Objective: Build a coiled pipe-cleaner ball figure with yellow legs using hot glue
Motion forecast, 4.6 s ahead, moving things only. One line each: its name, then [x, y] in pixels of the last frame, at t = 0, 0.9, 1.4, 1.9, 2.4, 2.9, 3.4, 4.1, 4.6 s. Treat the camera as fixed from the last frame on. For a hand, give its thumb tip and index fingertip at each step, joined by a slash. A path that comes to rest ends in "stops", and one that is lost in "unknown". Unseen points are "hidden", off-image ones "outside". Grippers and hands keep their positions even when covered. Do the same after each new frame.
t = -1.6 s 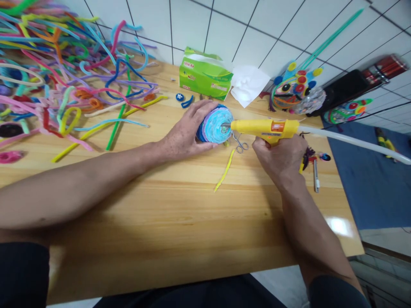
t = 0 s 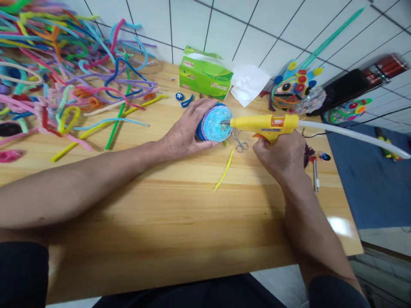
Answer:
yellow hot glue gun: [270, 125] [271, 125] [271, 126] [271, 126] [271, 126] [271, 125] [273, 124] [273, 125] [295, 107]
right hand: [259, 140]/[258, 137] [254, 137]/[259, 142] [256, 137]/[260, 141] [257, 138]/[261, 143] [257, 138]/[261, 142] [258, 138]/[261, 139] [260, 137]/[264, 141] [259, 137]/[261, 138] [278, 121]/[278, 121]

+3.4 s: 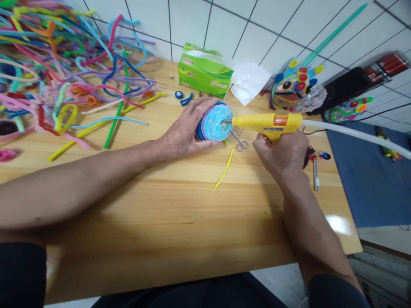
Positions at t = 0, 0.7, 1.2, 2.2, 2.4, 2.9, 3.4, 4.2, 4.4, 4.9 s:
yellow hot glue gun: [273, 123] [274, 124] [296, 106] [272, 114] [271, 113] [276, 115] [275, 114] [273, 113] [272, 113] [273, 116]
right hand: [260, 136]/[264, 140] [259, 136]/[262, 137] [278, 119]/[279, 120] [265, 130]/[276, 123] [258, 125]/[270, 119] [263, 122]/[279, 114] unknown

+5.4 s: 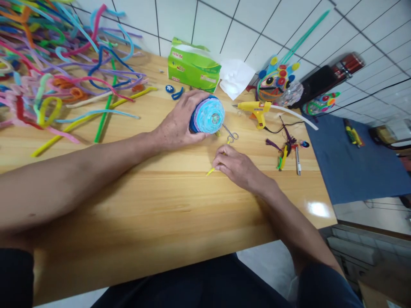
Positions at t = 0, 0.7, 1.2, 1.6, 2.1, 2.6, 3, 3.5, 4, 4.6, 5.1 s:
short yellow pipe cleaner: [215, 168] [246, 102] [239, 107] [239, 107] [239, 106] [238, 107] [239, 106] [235, 108] [215, 118] stops
left hand: [210, 139]/[211, 96] [210, 139]/[214, 98] [209, 138]/[214, 97] [208, 138]/[214, 98] [207, 141]/[213, 96] [206, 119]/[215, 97] [206, 124]/[213, 98] [208, 125]/[211, 98] [215, 124]/[207, 101] [210, 120]/[212, 91] [213, 120]/[209, 97]
right hand: [217, 165]/[213, 169] [226, 108]/[229, 114] [219, 110]/[223, 115] [221, 114]/[224, 117] [219, 114]/[218, 116] [218, 114]/[220, 117] [214, 115]/[216, 119] [213, 115]/[214, 117] [216, 118]/[217, 122] stops

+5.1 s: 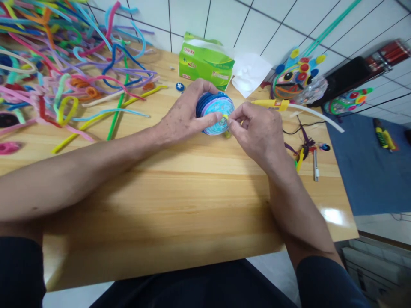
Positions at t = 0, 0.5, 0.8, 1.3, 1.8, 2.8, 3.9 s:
short yellow pipe cleaner: [226, 118] [225, 118] [225, 118] [235, 132] [225, 121] stops
left hand: [224, 120]/[221, 95] [221, 120]/[221, 89] [224, 121]/[218, 92] [223, 124]/[220, 93] [223, 122]/[218, 89] [223, 126]/[215, 91] [219, 121]/[214, 90]

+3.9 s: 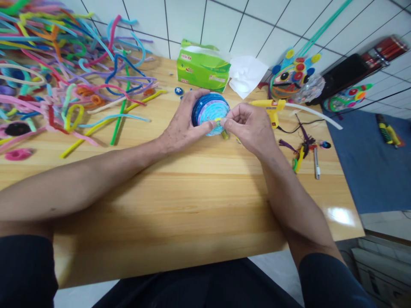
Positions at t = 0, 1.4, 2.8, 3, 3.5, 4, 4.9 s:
left hand: [217, 123]/[211, 93] [219, 128]/[216, 95] [222, 130]/[214, 96] [224, 130]/[214, 94] [222, 127]/[217, 96] [217, 126]/[211, 89] [219, 128]/[209, 92]

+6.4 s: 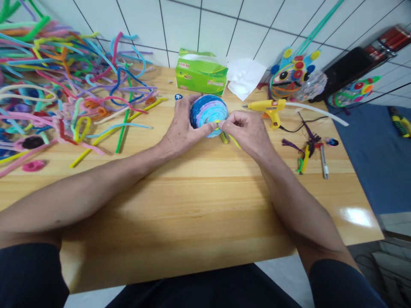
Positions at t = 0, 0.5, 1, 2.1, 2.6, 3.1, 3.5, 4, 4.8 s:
yellow hot glue gun: [271, 108] [271, 108] [271, 108] [271, 108] [268, 107] [268, 142] [249, 145] [237, 142] [239, 142]
short yellow pipe cleaner: [227, 133] [228, 134] [226, 132] [232, 127] [235, 122] [235, 118] stops
left hand: [220, 126]/[204, 96] [221, 129]/[208, 99] [214, 132]/[207, 97] [215, 137]/[209, 97] [214, 135]/[208, 95] [216, 131]/[210, 94] stops
right hand: [218, 123]/[228, 133] [219, 123]/[228, 133] [220, 125]/[228, 134] [273, 124]/[280, 126] [259, 115]/[265, 115] [256, 150]/[257, 148] [245, 150]/[245, 141] [239, 146]/[238, 136] [239, 147]/[239, 137]

